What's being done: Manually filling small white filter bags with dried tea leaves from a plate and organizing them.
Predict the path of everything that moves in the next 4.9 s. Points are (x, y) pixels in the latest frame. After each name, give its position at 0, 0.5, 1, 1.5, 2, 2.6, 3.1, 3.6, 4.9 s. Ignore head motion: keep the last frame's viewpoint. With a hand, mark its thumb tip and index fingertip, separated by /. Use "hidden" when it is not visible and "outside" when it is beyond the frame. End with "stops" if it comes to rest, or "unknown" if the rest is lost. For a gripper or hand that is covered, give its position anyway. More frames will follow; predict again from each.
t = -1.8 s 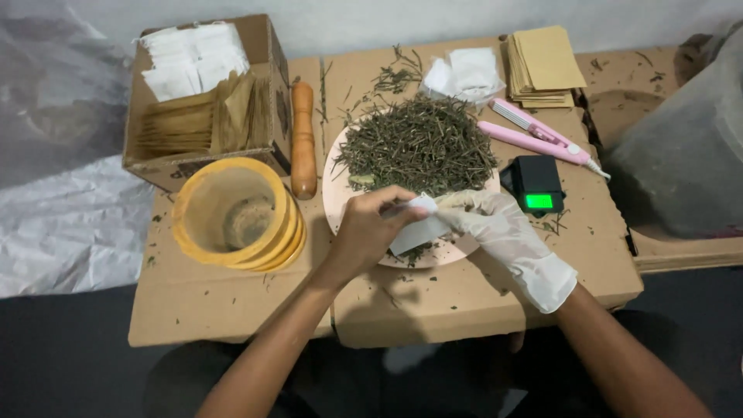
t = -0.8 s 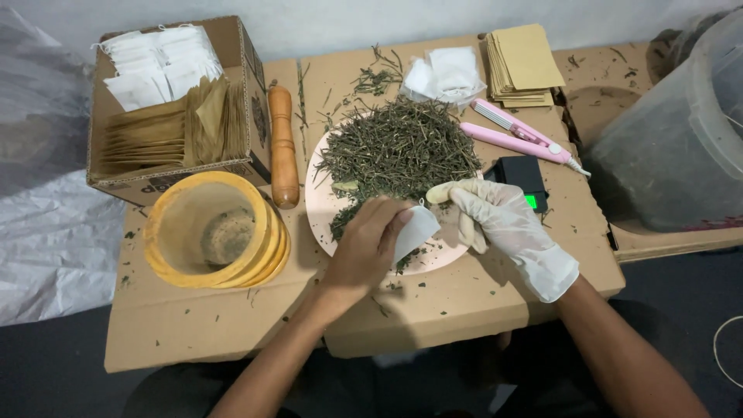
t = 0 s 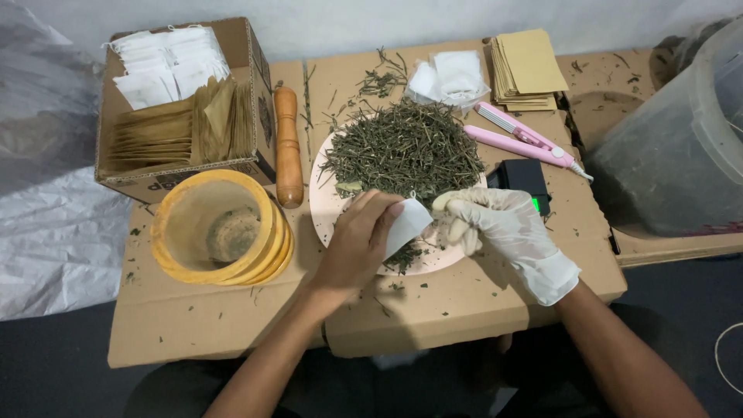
small white filter bag: (406, 225) (408, 228) (412, 248) (401, 253) (400, 256) (396, 254) (392, 253) (403, 240) (411, 231)
left hand: (399, 208)/(408, 210) (401, 211)/(409, 215) (424, 225)/(421, 218) (423, 226)/(421, 218) (422, 226)/(422, 220) (424, 220)/(421, 217) (420, 231)/(421, 233) (420, 230)/(417, 193) (423, 228)/(422, 220)
right hand: (447, 208)/(439, 204) (454, 201)/(435, 198) (446, 217)/(418, 208) (449, 215)/(414, 213) (455, 223)/(417, 223) (442, 222)/(424, 230) (444, 226)/(433, 236) (440, 204)/(439, 195) (430, 245)/(427, 229)

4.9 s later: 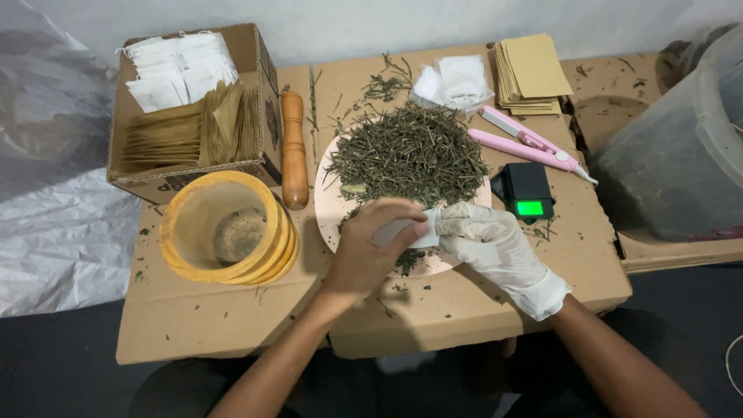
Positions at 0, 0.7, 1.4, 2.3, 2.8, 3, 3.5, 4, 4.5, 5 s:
small white filter bag: (413, 231) (419, 238) (372, 213) (356, 216) (364, 218) (367, 220) (368, 219) (371, 224) (384, 233) (386, 226)
clear plastic spoon: hidden hidden (443, 214) (444, 203) (465, 200) (444, 210) (447, 209) (451, 201) (431, 216) (409, 230)
left hand: (425, 228)/(425, 220) (427, 232)/(431, 216) (392, 231)/(377, 202) (367, 231)/(363, 198) (368, 231)/(370, 204) (378, 239)/(374, 200) (376, 238)/(372, 201) (376, 239)/(378, 210) (397, 257)/(391, 212) (398, 248)/(386, 200)
right hand: (433, 245)/(430, 229) (416, 259)/(413, 248) (444, 230)/(444, 209) (469, 235)/(454, 209) (472, 195)/(475, 199) (451, 197)/(453, 191) (449, 202)/(450, 201) (477, 186)/(464, 187) (439, 213)/(438, 213) (429, 259)/(418, 242)

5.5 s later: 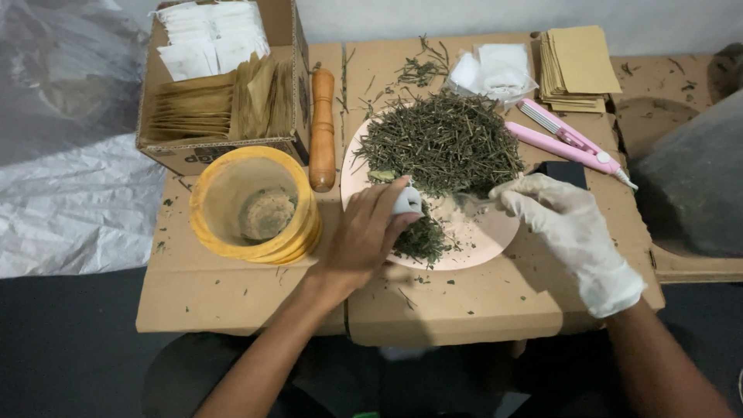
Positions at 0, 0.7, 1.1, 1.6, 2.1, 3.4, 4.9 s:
small white filter bag: (405, 202) (407, 203) (411, 204) (409, 205) (411, 212) (414, 221) (406, 213)
clear plastic spoon: (485, 201) (492, 206) (467, 213) (485, 204) (493, 197) (444, 189) (463, 204)
left hand: (413, 223)/(409, 184) (416, 222)/(410, 185) (423, 222)/(414, 182) (420, 225)/(411, 187) (416, 227)/(416, 197) (420, 229)/(430, 194) (418, 219)/(414, 183)
right hand: (502, 200)/(498, 198) (504, 203)/(497, 197) (477, 200)/(472, 199) (501, 189)/(492, 189) (526, 180)/(508, 185) (448, 172)/(448, 180) (500, 216)/(486, 203)

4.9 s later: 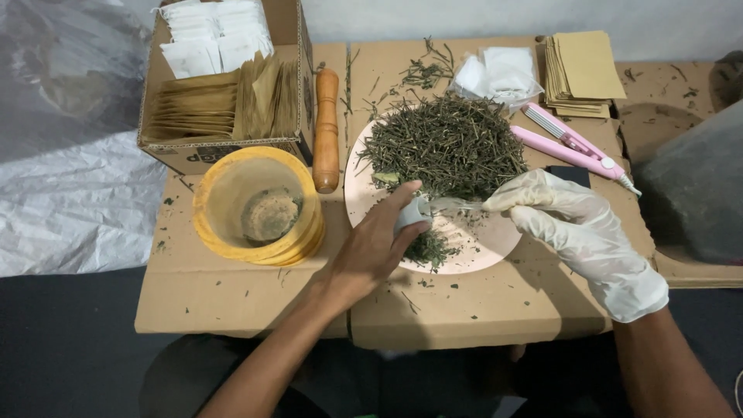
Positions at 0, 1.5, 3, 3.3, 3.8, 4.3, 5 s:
small white filter bag: (412, 215) (418, 223) (425, 230) (425, 230) (418, 227) (415, 227) (425, 238)
clear plastic spoon: (470, 207) (469, 208) (509, 209) (499, 211) (507, 198) (484, 207) (454, 226)
left hand: (425, 222)/(420, 185) (426, 231)/(430, 191) (433, 247)/(433, 200) (434, 246)/(432, 201) (437, 240)/(432, 196) (428, 243)/(428, 197) (438, 253)/(439, 211)
right hand: (507, 220)/(493, 206) (508, 221)/(495, 199) (523, 190)/(518, 206) (522, 188)/(507, 195) (548, 194)/(535, 188) (524, 218)/(510, 203) (461, 265)/(455, 242)

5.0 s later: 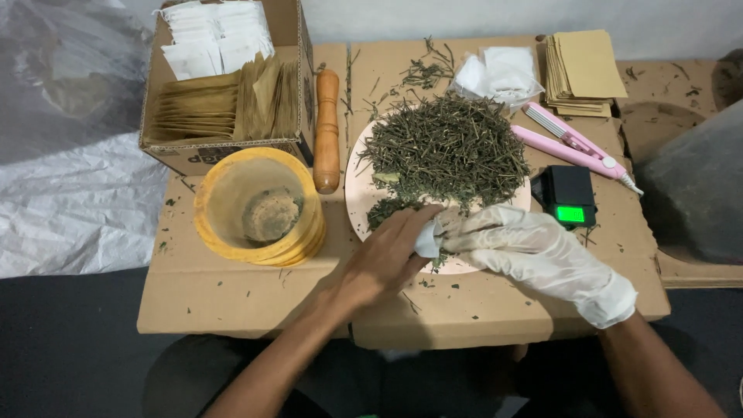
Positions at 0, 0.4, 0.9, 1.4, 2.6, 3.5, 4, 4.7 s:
small white filter bag: (426, 238) (426, 236) (418, 233) (425, 230) (406, 215) (403, 217) (409, 226) (430, 226)
clear plastic spoon: (455, 226) (458, 229) (462, 222) (461, 223) (497, 192) (467, 214) (495, 202) (487, 205)
left hand: (439, 254)/(439, 211) (428, 248)/(438, 209) (419, 254)/(428, 202) (454, 264)/(436, 194) (427, 245)/(414, 185) (424, 236)/(405, 187) (434, 251)/(413, 205) (453, 252)/(430, 203)
right hand: (462, 265)/(456, 242) (481, 259)/(462, 237) (494, 247)/(477, 234) (485, 241)/(474, 228) (534, 193)/(521, 185) (471, 202)/(474, 202) (518, 185)/(511, 192) (505, 183)/(500, 191)

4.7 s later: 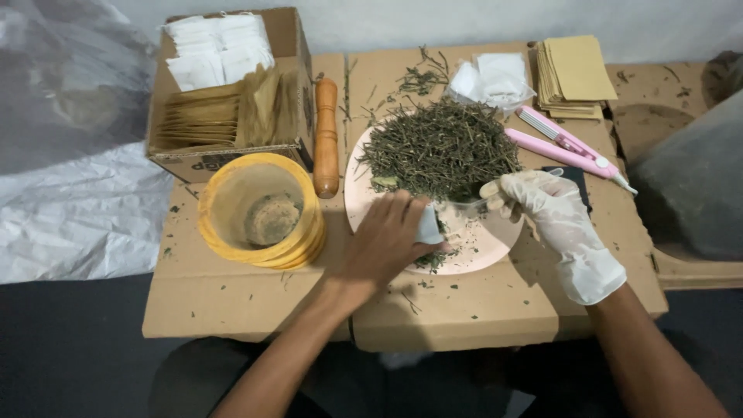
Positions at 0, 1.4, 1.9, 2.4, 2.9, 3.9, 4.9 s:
small white filter bag: (426, 224) (425, 209) (399, 200) (389, 195) (391, 198) (391, 205) (414, 218)
clear plastic spoon: (481, 202) (484, 207) (474, 191) (454, 198) (448, 205) (459, 213) (460, 207)
left hand: (449, 249)/(426, 203) (433, 233)/(423, 185) (419, 217)/(396, 170) (407, 210)/(387, 168) (405, 212)/(392, 167) (405, 222)/(392, 190) (426, 242)/(418, 202)
right hand: (498, 180)/(494, 188) (530, 207)/(502, 205) (491, 183)/(484, 185) (472, 206)/(463, 194) (470, 214)/(460, 202) (464, 201)/(465, 202) (478, 203)/(468, 201)

